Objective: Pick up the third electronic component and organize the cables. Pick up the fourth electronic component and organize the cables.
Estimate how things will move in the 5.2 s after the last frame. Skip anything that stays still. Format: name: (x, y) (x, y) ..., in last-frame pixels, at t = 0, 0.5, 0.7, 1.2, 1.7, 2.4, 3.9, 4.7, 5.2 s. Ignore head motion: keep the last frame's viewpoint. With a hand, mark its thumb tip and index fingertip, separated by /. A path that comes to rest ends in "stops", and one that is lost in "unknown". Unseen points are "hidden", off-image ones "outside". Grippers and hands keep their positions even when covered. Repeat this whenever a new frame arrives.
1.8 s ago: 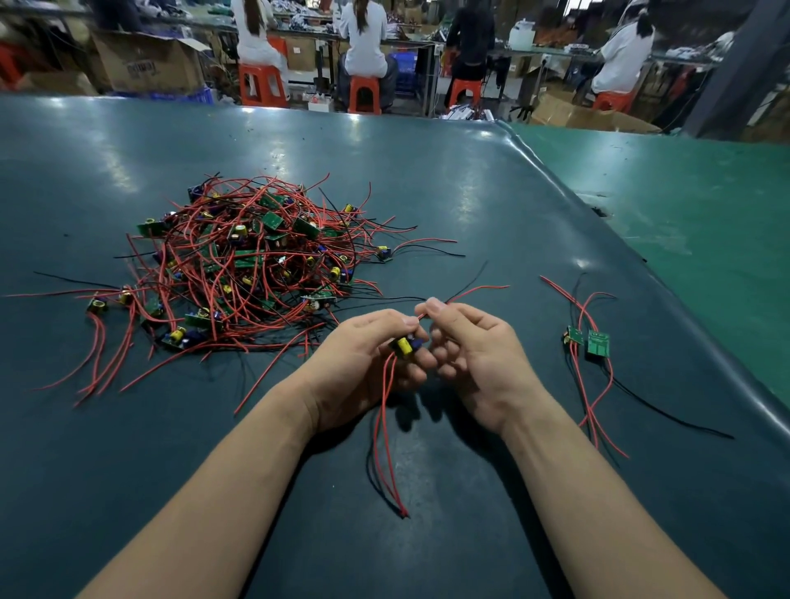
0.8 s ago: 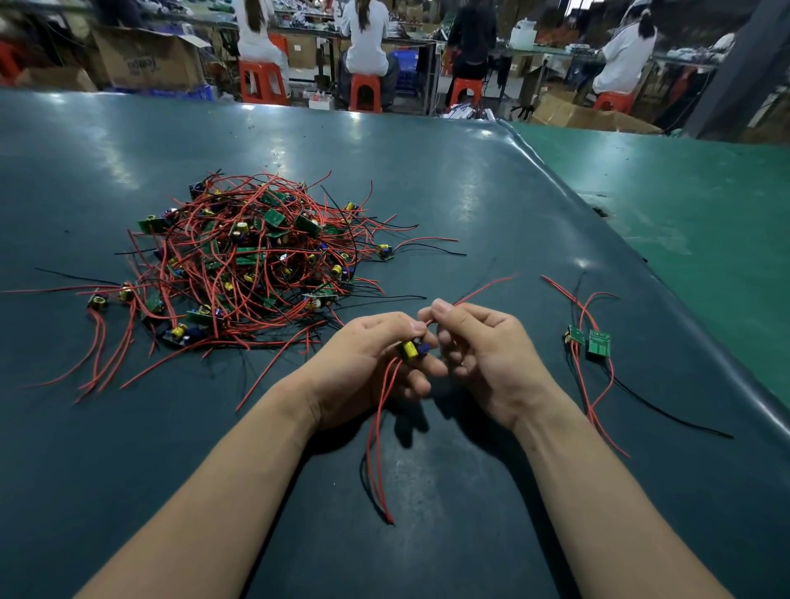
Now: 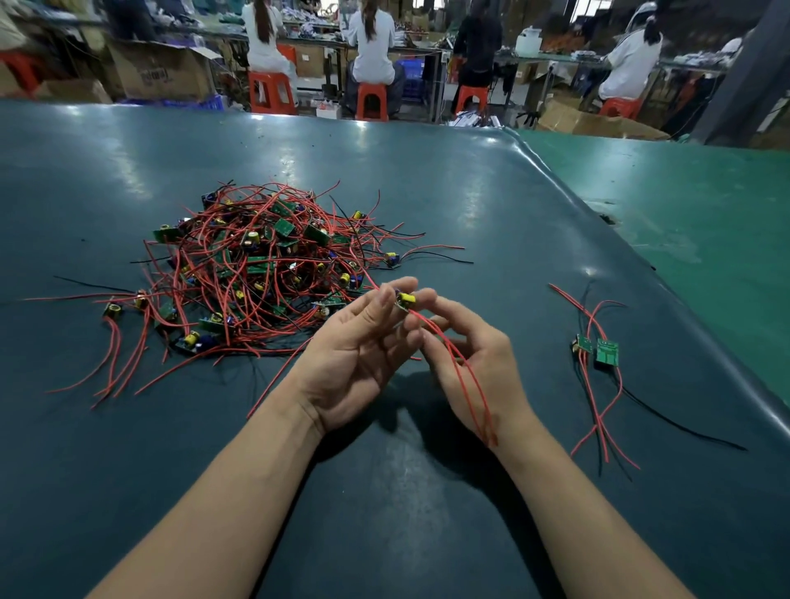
small circuit board with red and black wires: (405, 300) (416, 305) (422, 310) (416, 308) (392, 300) (384, 287) (603, 363) stops
small circuit board with red and black wires: hidden hidden hidden hidden hidden hidden (349, 290) (438, 328) (383, 292)
left hand: (391, 295)/(419, 286) (430, 316)/(406, 310) (441, 323)/(415, 316) (434, 317)/(431, 314) (413, 296)/(414, 306) (398, 283)/(409, 291) (337, 278)/(311, 248) (440, 316)/(446, 349) (390, 297)/(404, 302)
right hand: (410, 327)/(406, 296) (447, 297)/(427, 314) (443, 302)/(432, 315) (440, 309)/(433, 317) (495, 284)/(481, 291) (412, 330)/(411, 295) (453, 305)/(442, 317) (444, 314)/(426, 309) (419, 333)/(403, 304)

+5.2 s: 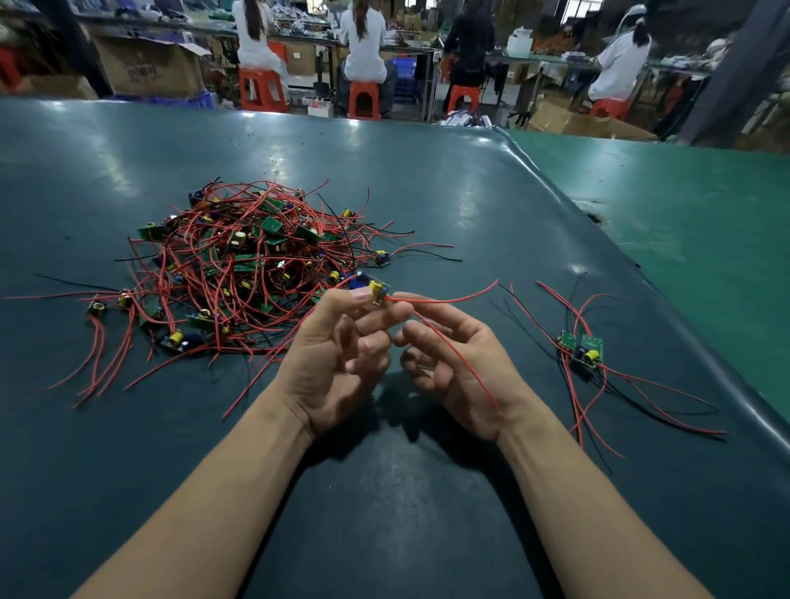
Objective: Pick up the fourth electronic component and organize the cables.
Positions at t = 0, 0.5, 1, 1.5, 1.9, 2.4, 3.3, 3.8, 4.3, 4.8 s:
small circuit board with red and black wires: (369, 289) (401, 320) (408, 330) (400, 370) (398, 375) (400, 380) (408, 362) (404, 377) (401, 381) (396, 391)
left hand: (376, 294)/(390, 299) (407, 333)/(406, 343) (403, 334)/(411, 336) (420, 353)/(417, 353) (418, 355)/(415, 360) (423, 361)/(419, 363) (422, 325)/(420, 344) (434, 344)/(425, 362) (439, 353)/(419, 367) (440, 368)/(419, 378)
right hand: (405, 330)/(390, 301) (407, 327)/(393, 329) (428, 310)/(429, 327) (427, 314)/(428, 296) (438, 306)/(448, 291) (468, 295)/(467, 294) (430, 306)/(436, 323) (436, 308)/(417, 308) (456, 292)/(453, 292) (467, 293)/(464, 289)

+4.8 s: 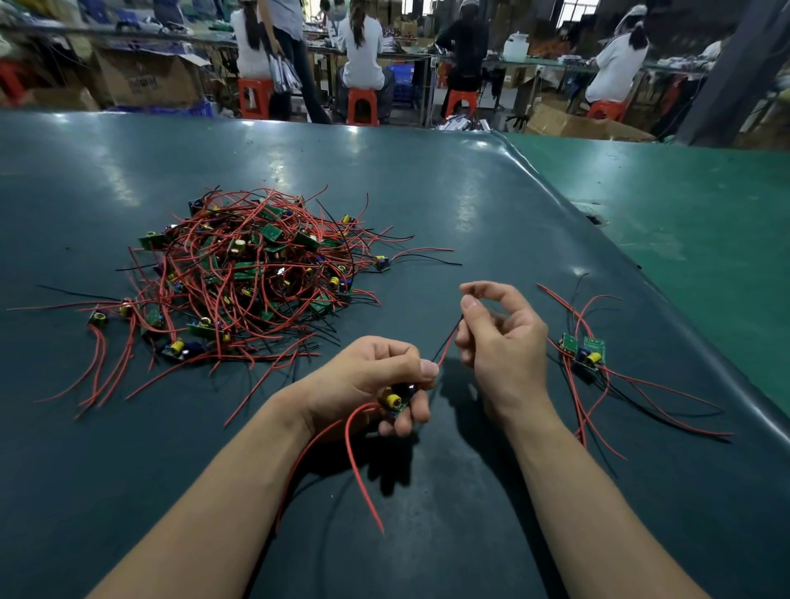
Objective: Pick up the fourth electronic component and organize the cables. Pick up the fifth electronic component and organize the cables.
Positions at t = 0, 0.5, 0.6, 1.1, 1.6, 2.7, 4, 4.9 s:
small circuit board with red and black wires: (396, 396) (385, 309) (390, 296) (422, 308) (408, 319) (412, 322) (397, 309) (569, 325)
left hand: (440, 373)/(419, 384) (369, 279)/(385, 293) (365, 283)/(373, 289) (426, 325)/(407, 306) (422, 338)/(410, 310) (428, 338)/(411, 310) (410, 308)/(407, 303) (351, 307)/(346, 303)
right hand: (466, 297)/(463, 293) (399, 341)/(394, 319) (392, 344)/(396, 303) (432, 298)/(423, 306) (423, 305)/(419, 321) (529, 290)/(503, 304) (398, 331)/(388, 296) (548, 323)/(541, 324)

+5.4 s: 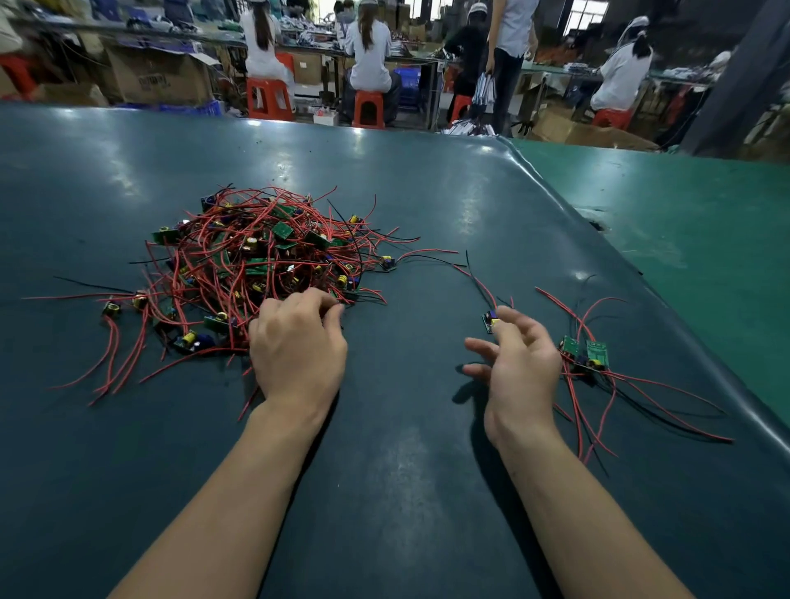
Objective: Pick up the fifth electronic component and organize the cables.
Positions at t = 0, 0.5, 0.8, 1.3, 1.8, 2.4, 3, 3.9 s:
small circuit board with red and black wires: hidden hidden (441, 294) (466, 325) (404, 315) (426, 317) stops
left hand: (335, 303)/(329, 303) (441, 336)/(444, 319) (396, 343)/(379, 302) (370, 301)/(350, 280) (418, 314)/(415, 305) (419, 321)/(421, 309) (425, 325)/(412, 321) (437, 325)/(430, 317)
right hand: (498, 326)/(498, 312) (428, 343)/(411, 330) (485, 299)/(468, 303) (522, 288)/(515, 315) (456, 307)/(438, 304) (424, 329)/(427, 316) (452, 313)/(443, 324) (521, 302)/(508, 314)

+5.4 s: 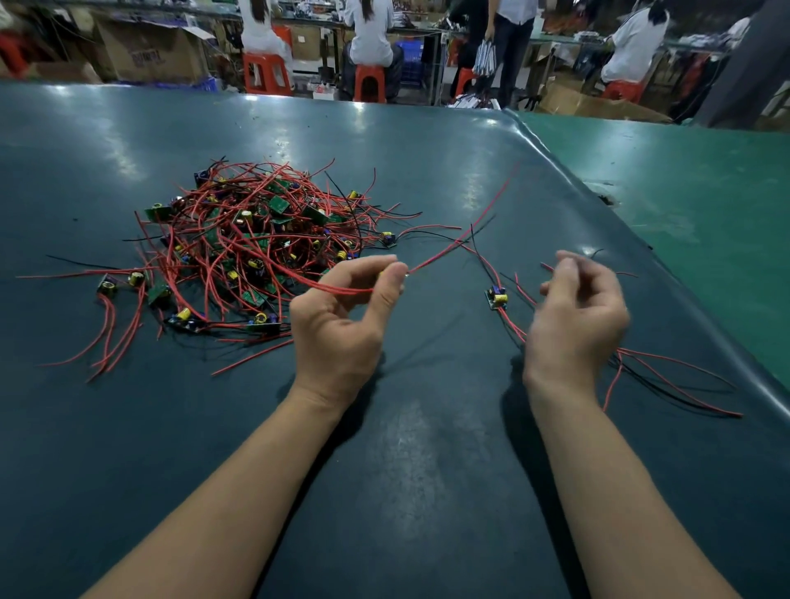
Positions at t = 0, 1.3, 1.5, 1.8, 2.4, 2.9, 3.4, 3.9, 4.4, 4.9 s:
small circuit board with red and black wires: (401, 275) (426, 340) (423, 346) (427, 349) (413, 356) (413, 357) (415, 357) (417, 353) (417, 356) (419, 345)
left hand: (398, 270)/(396, 260) (439, 304)/(446, 352) (440, 316)/(450, 342) (438, 321)/(444, 340) (437, 332)/(442, 350) (436, 332)/(440, 347) (437, 331)/(441, 346) (438, 330)/(441, 346) (440, 329)/(441, 347) (435, 320)/(436, 338)
right hand: (573, 262)/(564, 258) (436, 291)/(431, 275) (447, 295)/(441, 283) (450, 287)/(443, 270) (474, 272)/(479, 268) (473, 270)/(495, 282) (474, 277)/(491, 290) (483, 270)/(476, 276) (500, 273)/(495, 261) (461, 278)/(450, 284)

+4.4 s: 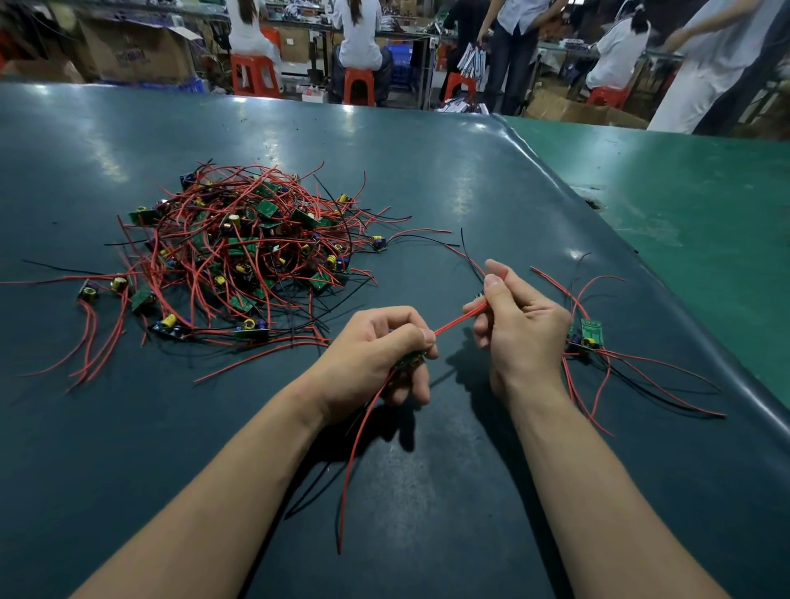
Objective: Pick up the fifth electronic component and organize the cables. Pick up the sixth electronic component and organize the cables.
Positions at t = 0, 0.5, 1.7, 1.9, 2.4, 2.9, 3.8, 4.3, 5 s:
small circuit board with red and black wires: (409, 361) (410, 350) (475, 261) (529, 278) (555, 322) stops
small circuit board with red and black wires: (252, 329) (252, 329) (252, 329) (252, 329) (252, 329) (302, 324) (403, 315) (454, 284) (415, 297)
left hand: (431, 334)/(432, 352) (427, 324)/(428, 343) (385, 272)/(394, 266) (389, 281)/(398, 276) (377, 292)/(373, 279) (308, 289)/(306, 286) (404, 291)/(408, 288) (444, 328)/(418, 350) (411, 284)/(416, 308)
right hand: (490, 277)/(485, 266) (452, 283)/(441, 288) (477, 264)/(454, 282) (532, 273)/(521, 286) (481, 292)/(471, 291) (423, 312)/(416, 317) (389, 328)/(395, 307) (482, 285)/(479, 282) (440, 289)/(425, 297)

